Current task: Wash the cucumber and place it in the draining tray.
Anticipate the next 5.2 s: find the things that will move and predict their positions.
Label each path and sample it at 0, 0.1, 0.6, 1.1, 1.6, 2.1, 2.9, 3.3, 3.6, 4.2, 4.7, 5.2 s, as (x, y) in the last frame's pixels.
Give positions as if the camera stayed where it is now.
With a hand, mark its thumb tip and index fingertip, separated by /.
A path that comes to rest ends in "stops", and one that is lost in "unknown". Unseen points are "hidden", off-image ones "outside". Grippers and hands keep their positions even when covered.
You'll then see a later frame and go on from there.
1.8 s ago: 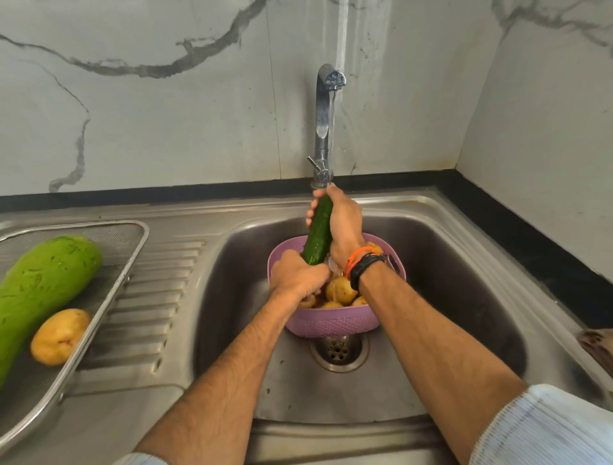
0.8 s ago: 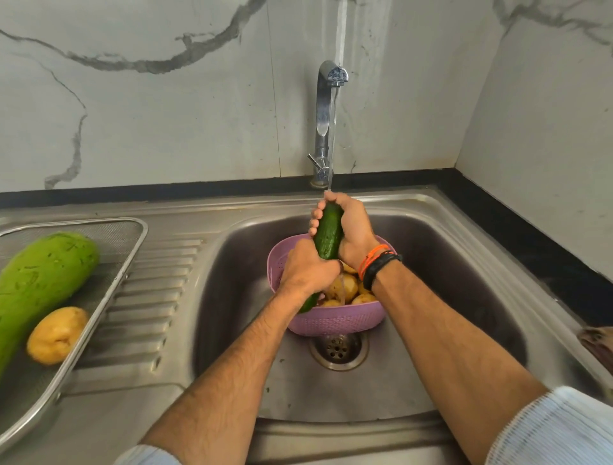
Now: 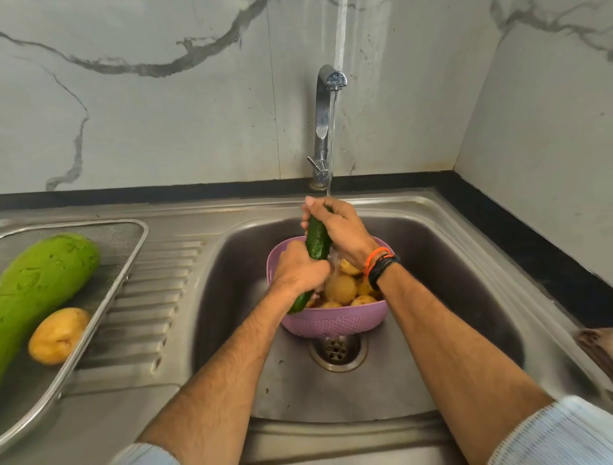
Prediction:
left hand: (325, 269)/(324, 264) (326, 269)/(325, 264) (329, 268)/(329, 267) (320, 267)/(319, 264) (334, 257)/(337, 231) (317, 227)/(330, 222) (310, 229)/(322, 227) (321, 235)/(320, 216) (316, 231)/(316, 215) unknown
right hand: (308, 204)/(304, 212) (305, 217)/(304, 210) (315, 218)/(313, 218) (309, 222)/(313, 218) (332, 213)/(332, 201) (310, 214)/(329, 202) (305, 212)/(320, 205) (318, 218)/(325, 208) (321, 219)/(326, 207) (302, 219)/(318, 211) (304, 208)/(324, 204) (308, 212)/(327, 205)

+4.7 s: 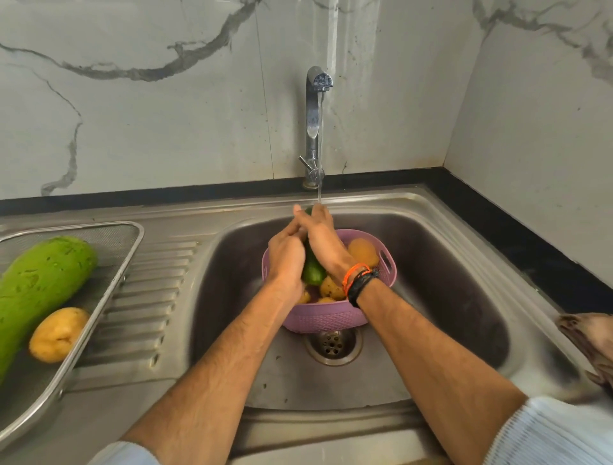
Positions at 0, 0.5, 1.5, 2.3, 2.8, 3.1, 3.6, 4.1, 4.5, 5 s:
left hand: (283, 235)/(293, 231) (309, 231)/(323, 222) (315, 234)/(319, 219) (305, 223)/(312, 223) (312, 233)/(325, 223) (314, 235)/(318, 216) (314, 229)/(307, 211) (309, 224)/(315, 217) (319, 227)/(328, 220) (322, 239)/(330, 217)
right hand: (296, 207)/(316, 202) (300, 210)/(319, 203) (311, 213)/(319, 203) (304, 213)/(315, 205) (305, 205)/(315, 202) (318, 213)/(322, 205) (322, 219)/(321, 204) (306, 210)/(310, 202) (314, 209)/(318, 200) (313, 213)/(317, 201)

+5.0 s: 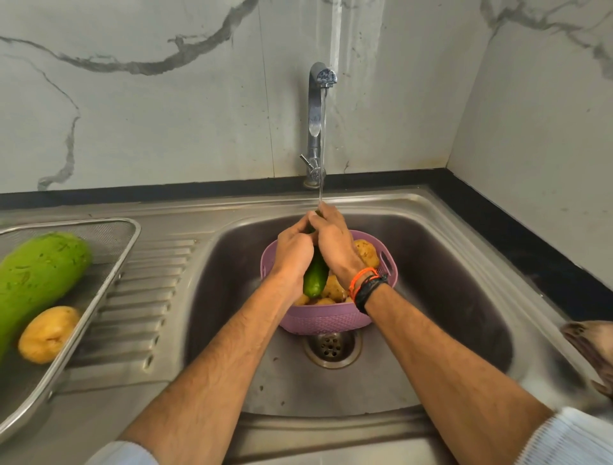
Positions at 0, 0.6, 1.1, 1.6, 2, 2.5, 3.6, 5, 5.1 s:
dark green cucumber: (317, 258) (312, 251) (316, 255) (303, 233) (315, 255) (311, 252) stops
left hand: (322, 239)/(331, 217) (316, 232)/(296, 212) (306, 230)/(303, 226) (285, 228)/(272, 231) (330, 273)/(319, 265) (322, 267)/(317, 270) (324, 275)/(323, 274) (315, 273)/(318, 273) (320, 283)/(318, 280)
right hand: (314, 213)/(318, 201) (320, 222)/(316, 226) (307, 229)/(311, 233) (323, 226)/(327, 238) (328, 226)/(324, 227) (317, 205)/(304, 219) (315, 194)/(306, 203) (310, 198)/(310, 208) (314, 197)/(316, 207)

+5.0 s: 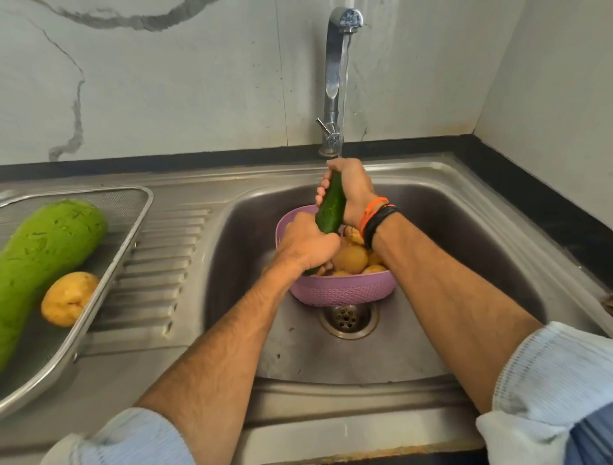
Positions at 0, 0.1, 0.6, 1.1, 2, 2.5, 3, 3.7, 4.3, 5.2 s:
dark green cucumber: (328, 222) (330, 221) (336, 212) (326, 209) (336, 209) (338, 213) (333, 207) (336, 199) (324, 214) (328, 218)
left hand: (332, 244)/(336, 243) (338, 253)/(337, 251) (349, 249)/(348, 247) (333, 226)/(322, 221) (343, 249)/(338, 241) (344, 257)/(336, 246) (333, 248)/(332, 241) (339, 241)/(339, 233) (332, 248)/(330, 250) (346, 233)/(337, 232)
right hand: (328, 165)/(328, 175) (331, 164)/(335, 175) (327, 158)/(331, 172) (314, 174)/(316, 188) (322, 169)/(333, 176) (333, 157)/(348, 168) (317, 176)/(328, 180) (308, 179)/(325, 184) (345, 151)/(324, 178) (332, 165)/(323, 182)

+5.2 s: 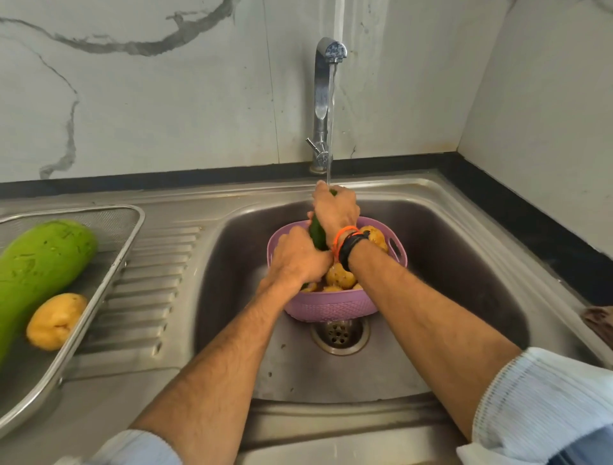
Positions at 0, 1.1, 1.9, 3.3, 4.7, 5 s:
left hand: (336, 249)/(327, 248) (342, 267)/(328, 258) (308, 214)/(300, 211) (331, 251)/(331, 254) (324, 260)/(327, 264) (334, 259)/(325, 263)
right hand: (322, 183)/(313, 199) (327, 198)/(324, 198) (323, 224)/(322, 226) (312, 185)/(315, 188) (324, 173)/(317, 192) (325, 187)/(318, 199)

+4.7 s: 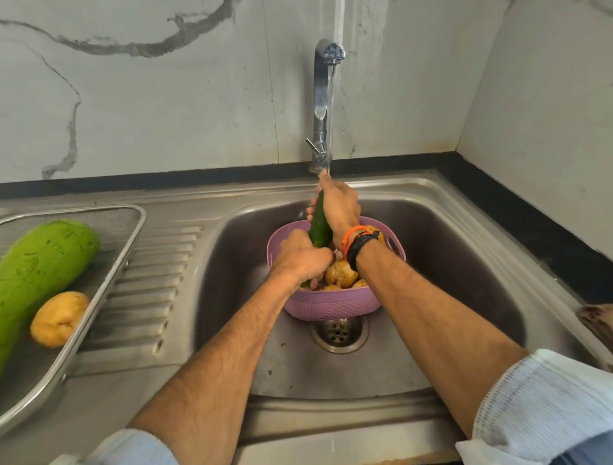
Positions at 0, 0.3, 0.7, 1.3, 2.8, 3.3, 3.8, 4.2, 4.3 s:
dark green cucumber: (320, 233) (316, 237) (316, 228) (295, 225) (309, 239) (260, 283) (243, 248) (227, 275) (200, 261)
left hand: (323, 259)/(327, 263) (334, 258)/(324, 262) (318, 245)/(310, 235) (274, 244)/(251, 228) (322, 257)/(310, 229) (269, 285)/(271, 271) (258, 249)/(250, 219) (246, 276)/(235, 244) (222, 261)/(207, 224)
right hand: (324, 173)/(317, 192) (325, 186)/(317, 199) (338, 204)/(334, 202) (325, 209)/(324, 205) (328, 206)/(328, 204) (290, 281)/(287, 271) (292, 300)/(291, 282) (279, 298)/(283, 280) (264, 285)/(266, 268)

